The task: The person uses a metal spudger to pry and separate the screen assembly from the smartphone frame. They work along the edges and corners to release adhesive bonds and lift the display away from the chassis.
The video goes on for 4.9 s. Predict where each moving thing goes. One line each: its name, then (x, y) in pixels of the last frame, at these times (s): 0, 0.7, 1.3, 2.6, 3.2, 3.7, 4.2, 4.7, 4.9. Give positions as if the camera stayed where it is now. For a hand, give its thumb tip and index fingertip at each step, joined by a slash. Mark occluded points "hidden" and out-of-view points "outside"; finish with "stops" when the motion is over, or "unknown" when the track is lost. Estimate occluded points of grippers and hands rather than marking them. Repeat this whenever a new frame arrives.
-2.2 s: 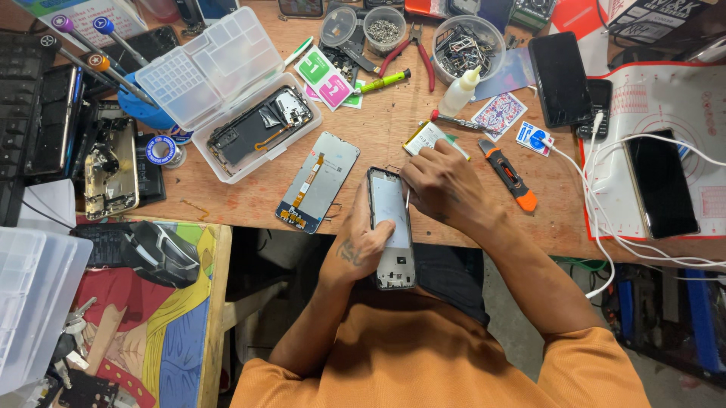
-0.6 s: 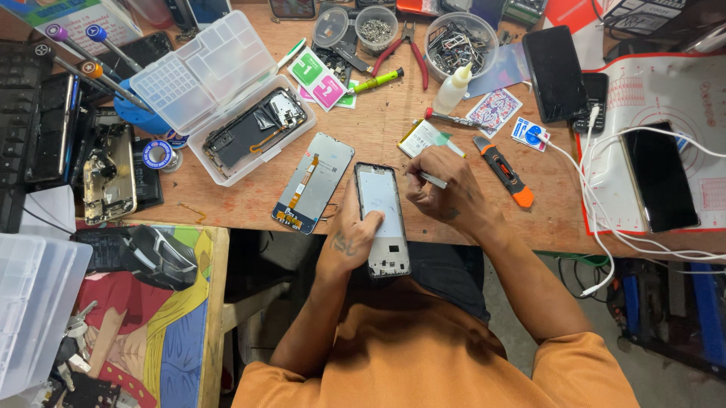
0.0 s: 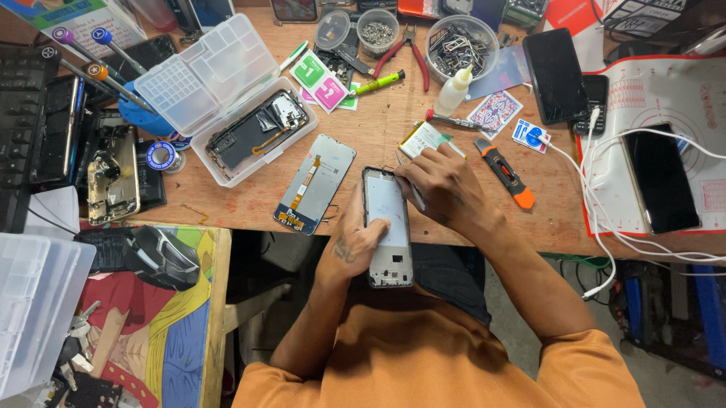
thin metal tweezers-like pry tool: (411, 188) (414, 187) (424, 178) (447, 180) (430, 172) (431, 170) (424, 170) (426, 180) (435, 180)
left hand: (384, 218)/(377, 181) (386, 220)/(379, 179) (384, 218)/(377, 181) (375, 213)/(366, 167) (389, 218)/(369, 162) (395, 224)/(372, 171) (402, 223)/(382, 171) (387, 216)/(370, 162) (383, 216)/(364, 170)
right hand: (402, 179)/(405, 175) (407, 176)/(410, 175) (411, 182)/(411, 174) (427, 167)/(431, 166) (408, 169)/(408, 167) (410, 168)/(414, 170) (407, 175)/(421, 174) (410, 179)/(418, 176) (419, 176)/(425, 177)

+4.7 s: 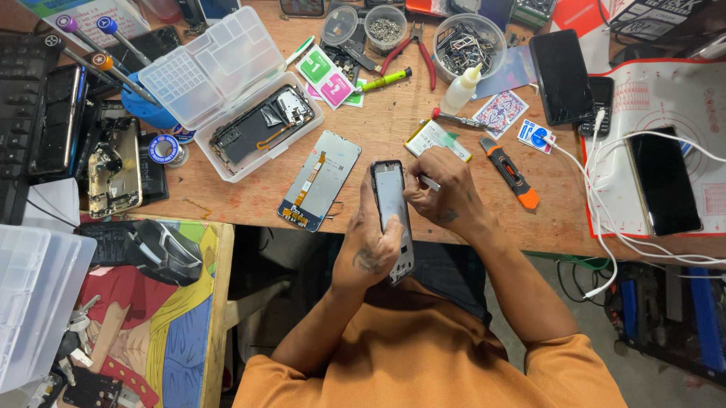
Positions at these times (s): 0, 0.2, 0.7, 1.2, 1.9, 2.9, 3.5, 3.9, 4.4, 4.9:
smartphone frame with pale inner plate: (394, 221) (390, 219) (381, 212) stops
thin metal tweezers-like pry tool: (428, 181) (437, 181) (419, 200) (411, 206) (405, 202) (400, 203) (398, 199) (399, 201) (400, 201) (416, 187)
left hand: (389, 217)/(372, 163) (386, 218)/(366, 171) (375, 204)/(366, 177) (376, 208)/(370, 200) (379, 211)/(374, 207) (378, 210)/(372, 198) (378, 210)/(372, 198) (375, 208)/(367, 192) (374, 210)/(353, 174) (375, 210)/(356, 175)
right hand: (412, 180)/(420, 177) (421, 177)/(427, 178) (418, 205)/(411, 180) (405, 209)/(402, 191) (403, 208)/(398, 188) (401, 211)/(393, 189) (399, 207)/(393, 189) (402, 207)/(396, 190) (401, 199)/(395, 183) (404, 189)/(401, 169)

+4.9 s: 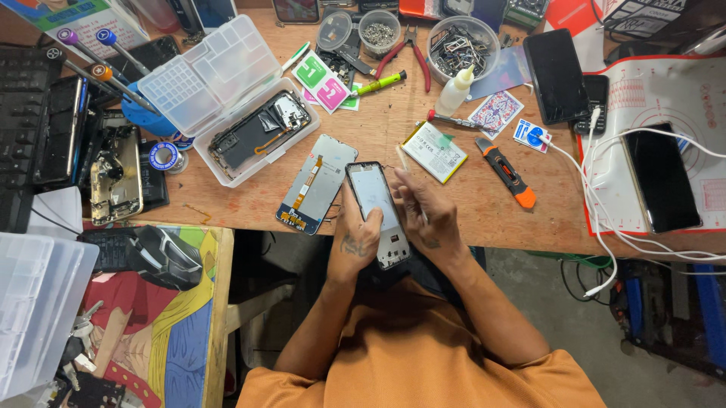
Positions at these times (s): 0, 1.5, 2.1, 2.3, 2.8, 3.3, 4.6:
thin metal tweezers-like pry tool: (412, 186) (422, 174) (425, 170) (425, 171) (417, 184) (421, 181) (416, 185)
left hand: (371, 209)/(352, 175) (388, 221)/(369, 173) (388, 220)/(370, 170) (384, 220)/(368, 172) (375, 211)/(352, 169) (374, 210)/(360, 171) (374, 210)/(345, 158)
right hand: (400, 188)/(397, 168) (401, 170)/(402, 168) (405, 169)/(410, 171) (408, 169)/(413, 172) (393, 197)/(399, 192) (406, 180)/(395, 176) (393, 198)/(389, 185)

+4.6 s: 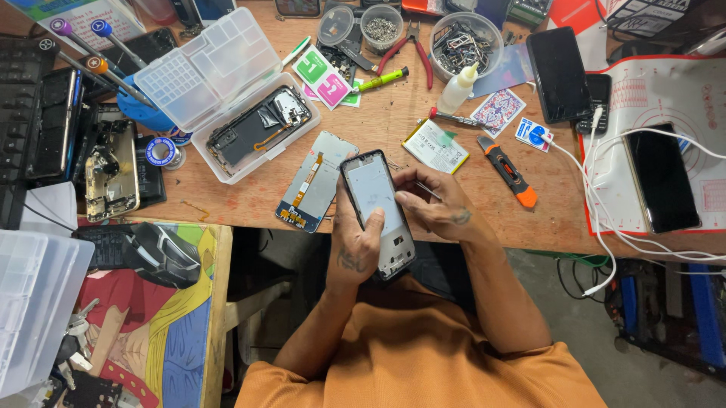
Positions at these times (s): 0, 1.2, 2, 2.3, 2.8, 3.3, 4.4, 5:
smartphone frame with pale inner plate: (378, 213) (370, 196) stops
thin metal tweezers-like pry tool: (419, 185) (421, 210) (412, 223) (412, 223) (427, 239) (416, 238) (418, 242) (414, 235)
left hand: (377, 210)/(348, 157) (364, 189)/(337, 155) (365, 192)/(359, 185) (365, 192)/(360, 185) (364, 192)/(335, 156) (359, 191)/(354, 185) (360, 194)/(332, 159) (363, 192)/(353, 169)
right hand: (396, 197)/(391, 184) (413, 214)/(413, 192) (399, 212)/(398, 198) (402, 217)/(399, 201) (418, 229)/(413, 225) (410, 233)/(406, 221) (411, 229)/(410, 223) (408, 225)/(407, 217)

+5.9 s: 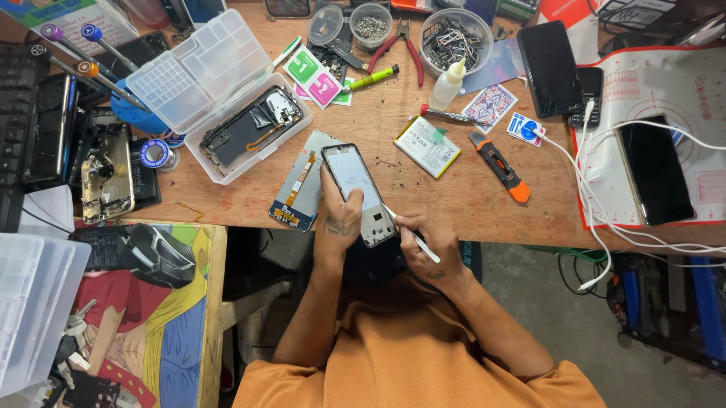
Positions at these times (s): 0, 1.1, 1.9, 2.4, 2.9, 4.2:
smartphone frame with pale inner plate: (358, 195) (358, 195) (364, 195) (362, 196) (362, 195) (342, 186)
thin metal tweezers-like pry tool: (414, 236) (415, 195) (418, 194) (419, 192) (416, 195) (432, 197)
left hand: (353, 189)/(333, 158) (356, 192)/(340, 154) (362, 194)/(345, 156) (359, 192)/(341, 153) (360, 193)/(342, 153) (338, 186)/(312, 147)
right hand: (406, 226)/(403, 219) (403, 195)/(401, 172) (395, 199)/(395, 192) (399, 195)/(396, 190) (383, 207)/(390, 190) (413, 206)/(408, 192)

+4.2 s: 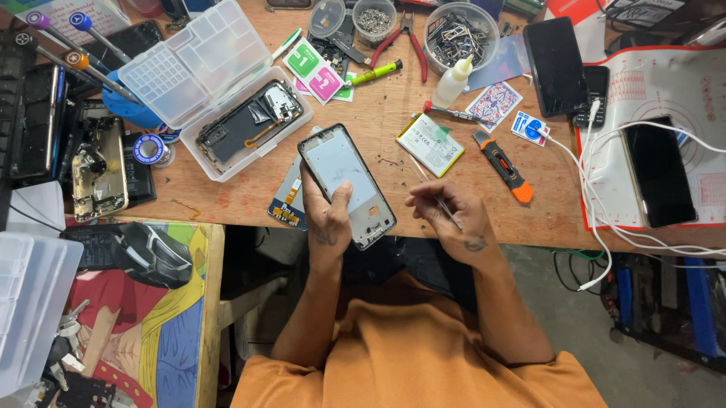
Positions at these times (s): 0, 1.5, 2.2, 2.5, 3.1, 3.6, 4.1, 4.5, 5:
smartphone frame with pale inner plate: (347, 187) (368, 200) (345, 196) stops
thin metal tweezers-like pry tool: (438, 198) (441, 163) (450, 179) (452, 204) (431, 206) (426, 200) (419, 201) (417, 199) (430, 184)
left hand: (344, 187)/(316, 147) (364, 184)/(371, 153) (371, 199)/(353, 157) stops
right hand: (418, 207)/(414, 194) (419, 166)/(421, 158) (437, 172)/(430, 152) (444, 202)/(437, 161) (428, 199)/(415, 185) (418, 192)/(408, 179) (413, 190)/(406, 179) (408, 190)/(404, 175) (426, 177)/(411, 165)

